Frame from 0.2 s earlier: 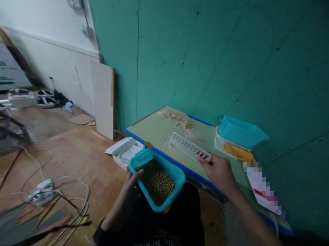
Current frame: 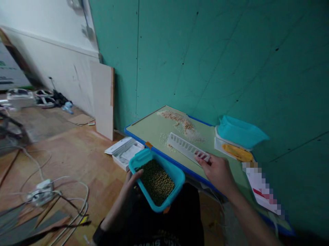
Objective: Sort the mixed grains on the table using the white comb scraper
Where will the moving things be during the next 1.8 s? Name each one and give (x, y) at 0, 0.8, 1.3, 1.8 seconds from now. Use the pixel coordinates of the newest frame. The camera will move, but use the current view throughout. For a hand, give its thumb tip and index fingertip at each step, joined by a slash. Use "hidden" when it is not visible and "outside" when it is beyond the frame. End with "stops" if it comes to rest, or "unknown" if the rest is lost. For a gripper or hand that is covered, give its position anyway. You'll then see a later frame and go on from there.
white comb scraper: (188, 149) (183, 153) (184, 151) (191, 142)
right hand: (197, 156)/(194, 158) (193, 160)/(188, 161) (193, 160)/(189, 160) (199, 147)/(197, 149)

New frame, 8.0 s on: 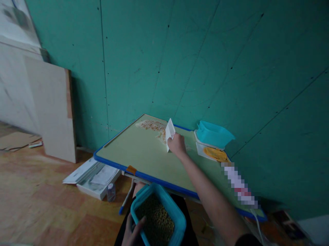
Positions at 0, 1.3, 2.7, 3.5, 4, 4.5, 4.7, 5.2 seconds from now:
white comb scraper: (170, 134) (188, 154) (166, 127) (151, 124) (149, 128) (163, 125) (161, 127) (154, 129)
turquoise tub with beans: (158, 217) (155, 224) hidden (158, 222) stops
right hand: (171, 139)/(171, 139) (196, 161)/(195, 162) (172, 133)/(171, 132) (156, 127)/(158, 127) (153, 132)/(157, 131) (168, 130)/(168, 129) (167, 131)/(167, 130) (160, 134)/(159, 132)

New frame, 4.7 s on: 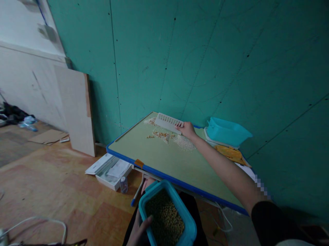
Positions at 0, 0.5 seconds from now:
white comb scraper: (169, 124) (162, 126)
right hand: (175, 128)/(175, 127) (168, 130)/(167, 129)

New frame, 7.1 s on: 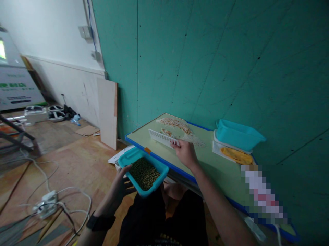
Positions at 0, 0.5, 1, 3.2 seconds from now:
white comb scraper: (164, 139) (178, 129) (176, 133) (169, 142)
turquoise tub with beans: (143, 172) (144, 174) (150, 180) (150, 180)
left hand: (132, 165)/(131, 165) (133, 167)/(132, 167) (138, 173)/(138, 174) (138, 171)/(137, 171)
right hand: (173, 144)/(171, 145) (183, 134)/(183, 133) (181, 136)/(182, 136) (176, 148)/(178, 149)

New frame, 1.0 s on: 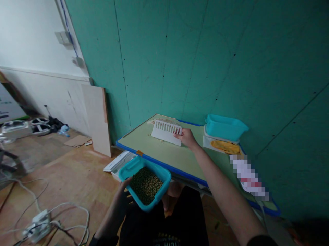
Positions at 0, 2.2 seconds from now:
white comb scraper: (167, 133) (160, 143)
right hand: (172, 136)/(173, 135) (167, 148)/(169, 149)

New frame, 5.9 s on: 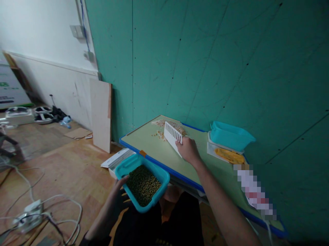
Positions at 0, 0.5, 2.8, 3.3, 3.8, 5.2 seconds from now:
white comb scraper: (173, 137) (161, 128) (156, 137) (156, 137) (166, 140) (165, 141)
right hand: (178, 141)/(179, 144) (168, 132)/(168, 132) (160, 141)/(163, 140) (162, 142)/(163, 141) (171, 145)/(173, 144) (172, 146)/(171, 146)

